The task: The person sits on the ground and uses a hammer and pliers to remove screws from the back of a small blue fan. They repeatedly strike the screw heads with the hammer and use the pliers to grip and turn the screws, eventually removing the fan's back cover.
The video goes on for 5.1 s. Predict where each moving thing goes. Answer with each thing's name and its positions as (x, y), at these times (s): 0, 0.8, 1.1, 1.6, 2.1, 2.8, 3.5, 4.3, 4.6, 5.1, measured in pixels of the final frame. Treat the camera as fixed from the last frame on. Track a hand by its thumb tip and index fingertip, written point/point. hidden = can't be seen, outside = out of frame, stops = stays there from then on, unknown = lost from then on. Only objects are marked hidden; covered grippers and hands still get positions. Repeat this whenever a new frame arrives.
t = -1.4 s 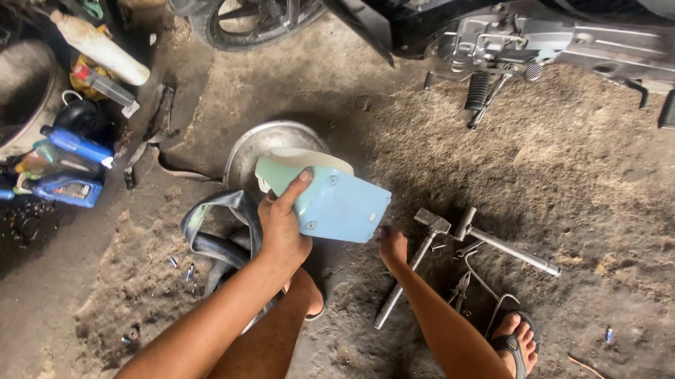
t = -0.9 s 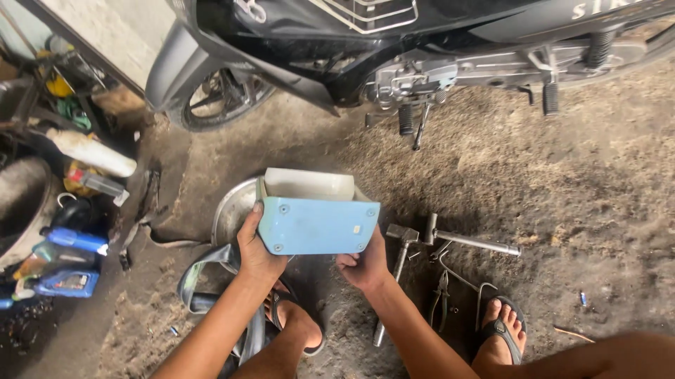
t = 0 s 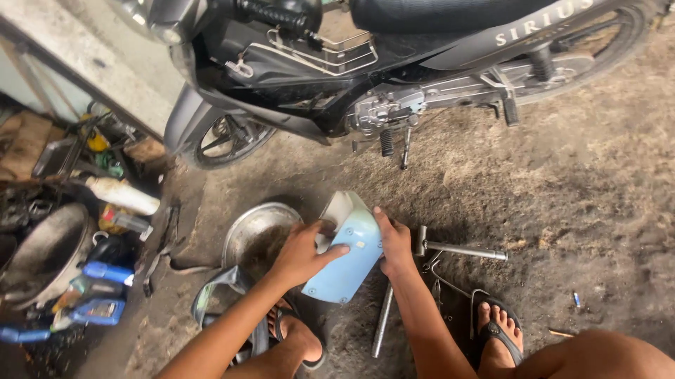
small blue and white fan: (344, 244) (347, 253) (332, 244) (320, 224) (304, 213) (315, 195) (322, 201) (322, 205) (312, 199) (279, 198)
small dark screwdriver: hidden hidden (377, 226) (328, 245) (332, 252) (339, 231) (356, 221) (328, 240) (329, 237) hidden
left hand: (346, 249)/(331, 232) (353, 269)/(350, 246) (340, 247)/(332, 229) (335, 243)/(325, 217) (329, 250)/(324, 220) (339, 236)/(324, 207) (344, 227)/(337, 202) (304, 197)/(327, 192) (312, 205)/(319, 193) (307, 212)/(315, 180)
right hand: (378, 207)/(374, 226) (368, 216)/(367, 224) (385, 223)/(374, 222) (323, 248)/(323, 244) (323, 244)/(324, 253) (333, 235)/(330, 241) (352, 223)/(344, 234) (331, 246)/(327, 240) (328, 240)/(326, 243) (321, 241)/(326, 252)

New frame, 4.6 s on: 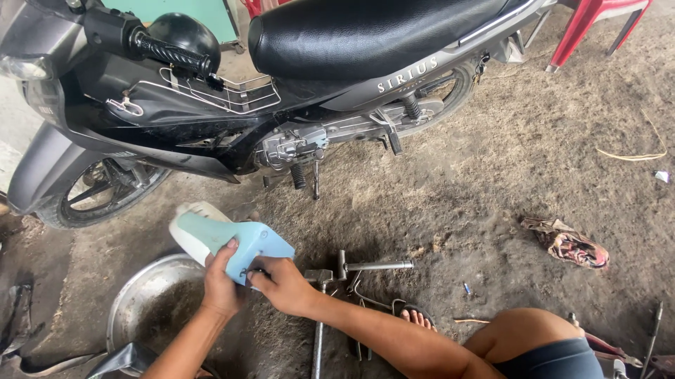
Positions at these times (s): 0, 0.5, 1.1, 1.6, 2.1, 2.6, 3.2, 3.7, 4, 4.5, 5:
small blue and white fan: (230, 240) (194, 244) (211, 260) (204, 276) (216, 280) (212, 262) (213, 278) (221, 280) (224, 283) (241, 291) (254, 319)
small dark screwdriver: (255, 275) hidden hidden hidden hidden hidden (249, 303) (241, 312) (242, 309) (257, 271) (268, 195)
left hand: (231, 245)/(236, 233) (229, 251)/(232, 219) (238, 254)/(239, 265) (249, 256)/(249, 259) (251, 259)/(253, 263) (248, 254)/(250, 255) (209, 256)/(217, 262) (227, 256)/(234, 263) (231, 260)/(236, 266) (272, 284)/(266, 290) (292, 363)/(278, 359)
right hand: (254, 278)/(252, 281) (248, 280)/(255, 289) (253, 294)/(265, 292) (260, 301)/(273, 303) (258, 300)/(269, 312) (255, 294)/(261, 313) (255, 286)/(234, 282) (250, 296)/(231, 284) (252, 297)/(236, 285) (257, 257)/(250, 259) (264, 203)/(270, 200)

